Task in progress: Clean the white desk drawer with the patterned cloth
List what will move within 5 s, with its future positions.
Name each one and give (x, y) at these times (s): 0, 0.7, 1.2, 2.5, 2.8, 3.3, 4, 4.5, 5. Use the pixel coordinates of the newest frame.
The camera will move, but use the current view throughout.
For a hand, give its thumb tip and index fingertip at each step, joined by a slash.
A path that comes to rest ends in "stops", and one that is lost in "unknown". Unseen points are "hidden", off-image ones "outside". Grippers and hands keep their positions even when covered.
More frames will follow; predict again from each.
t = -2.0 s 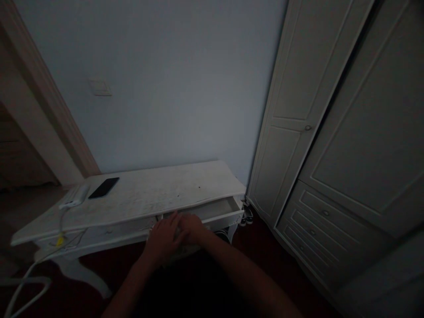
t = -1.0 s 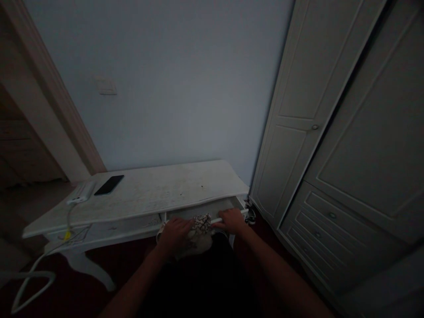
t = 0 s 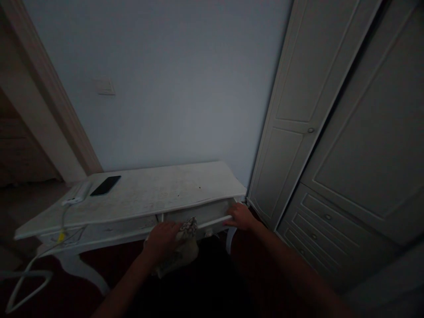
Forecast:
beige patterned cloth: (180, 246) (185, 245) (177, 248) (171, 241) (180, 237) (167, 252) (190, 235) (172, 246) (184, 239)
left hand: (179, 239)/(181, 228) (192, 235)/(192, 224) (179, 239)/(183, 226) (196, 229)/(193, 229) (212, 224)/(208, 225) (182, 235)/(184, 231) (219, 220)/(214, 221) (188, 229)/(188, 227) unknown
right hand: (222, 223)/(230, 218) (220, 225)/(229, 217) (216, 226)/(225, 219) (214, 226)/(225, 220) (215, 226)/(225, 220) (214, 228)/(225, 220) (220, 225)/(225, 218) (213, 229)/(225, 220) (219, 222)/(222, 216)

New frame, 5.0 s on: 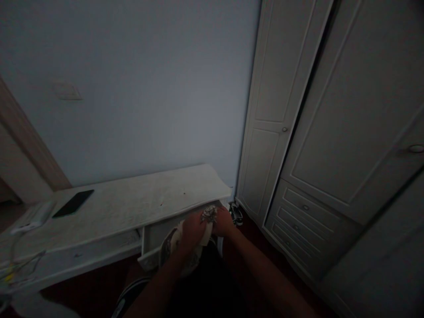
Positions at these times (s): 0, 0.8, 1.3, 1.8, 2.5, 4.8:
beige patterned cloth: (168, 252) (189, 236) (205, 253) (202, 250) (213, 238) (153, 275)
right hand: (206, 228)/(208, 221) (214, 225)/(216, 219) (222, 242)/(223, 224) (202, 249)/(204, 235) (221, 241)/(224, 224) (153, 255)/(142, 267)

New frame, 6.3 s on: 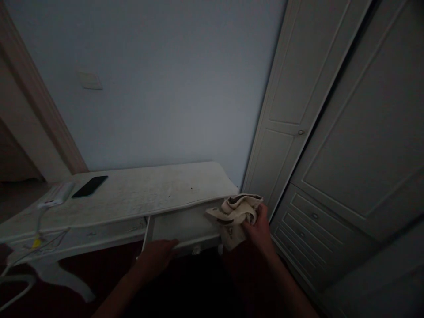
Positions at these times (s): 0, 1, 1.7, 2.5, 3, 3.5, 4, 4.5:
beige patterned cloth: (236, 216) (215, 171) (212, 182) (212, 184) (212, 181) (212, 181) (211, 185) (214, 187)
white desk drawer: (187, 233) (189, 218) (188, 215) (187, 216) stops
left hand: (174, 250)/(178, 244) (184, 223)/(184, 214) (185, 210)/(184, 197) (188, 220)/(190, 213) unknown
right hand: (241, 218)/(250, 202) (218, 165)/(227, 155) (217, 176)/(225, 171) (226, 183)/(233, 179) (204, 242)/(210, 250) (211, 189)/(214, 181) (211, 185)/(212, 175) (217, 187)/(217, 176)

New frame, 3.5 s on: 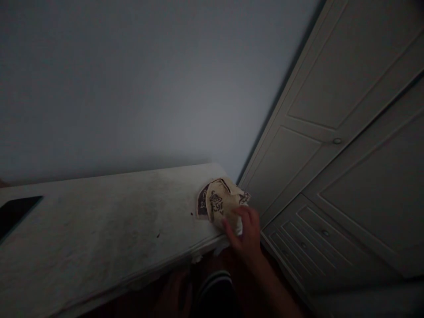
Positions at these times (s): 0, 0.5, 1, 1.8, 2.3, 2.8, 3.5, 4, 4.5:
beige patterned cloth: (219, 201) (216, 204) (222, 211) (237, 295) (237, 313) (213, 272) (159, 293) (165, 310) (160, 302)
white desk drawer: (185, 263) (189, 257) (187, 264) (194, 314) outside outside outside stops
left hand: (189, 281)/(192, 268) (201, 258)/(193, 255) (199, 261)/(194, 263) outside outside outside outside outside outside
right hand: (224, 223)/(228, 211) (216, 204)/(217, 188) (227, 211)/(226, 195) (244, 294)/(227, 270) (238, 305)/(220, 287) (212, 261)/(213, 240) (145, 303)/(139, 273) outside unknown

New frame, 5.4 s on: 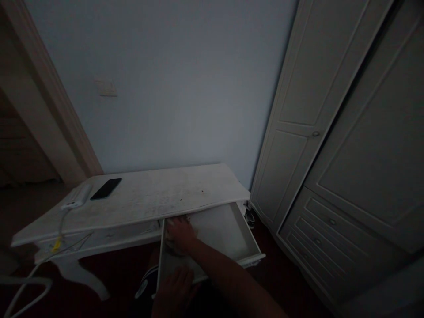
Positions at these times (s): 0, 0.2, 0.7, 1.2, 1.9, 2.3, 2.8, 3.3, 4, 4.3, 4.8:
beige patterned cloth: (177, 235) (177, 238) (203, 244) (215, 223) (179, 241) (206, 245) (219, 228) (177, 237) (205, 242) (220, 229) (178, 239)
right hand: (171, 237)/(168, 224) (176, 247)/(171, 244) (208, 264)/(202, 260) (213, 221)/(211, 210) (173, 251)/(169, 238) (209, 265)/(203, 258) (214, 231)/(214, 213) (169, 248)/(169, 224) (212, 259)/(202, 239) (219, 232)/(217, 216) (171, 252)/(170, 229)

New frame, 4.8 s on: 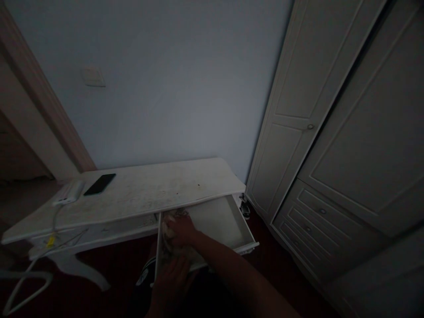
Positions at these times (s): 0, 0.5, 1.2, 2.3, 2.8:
beige patterned cloth: (175, 231) (181, 243) (213, 219) (187, 246) (220, 222)
right hand: (169, 244)/(166, 223) (191, 257)/(181, 251) (208, 212)/(211, 201) (193, 258)/(182, 254) (217, 214)/(216, 204)

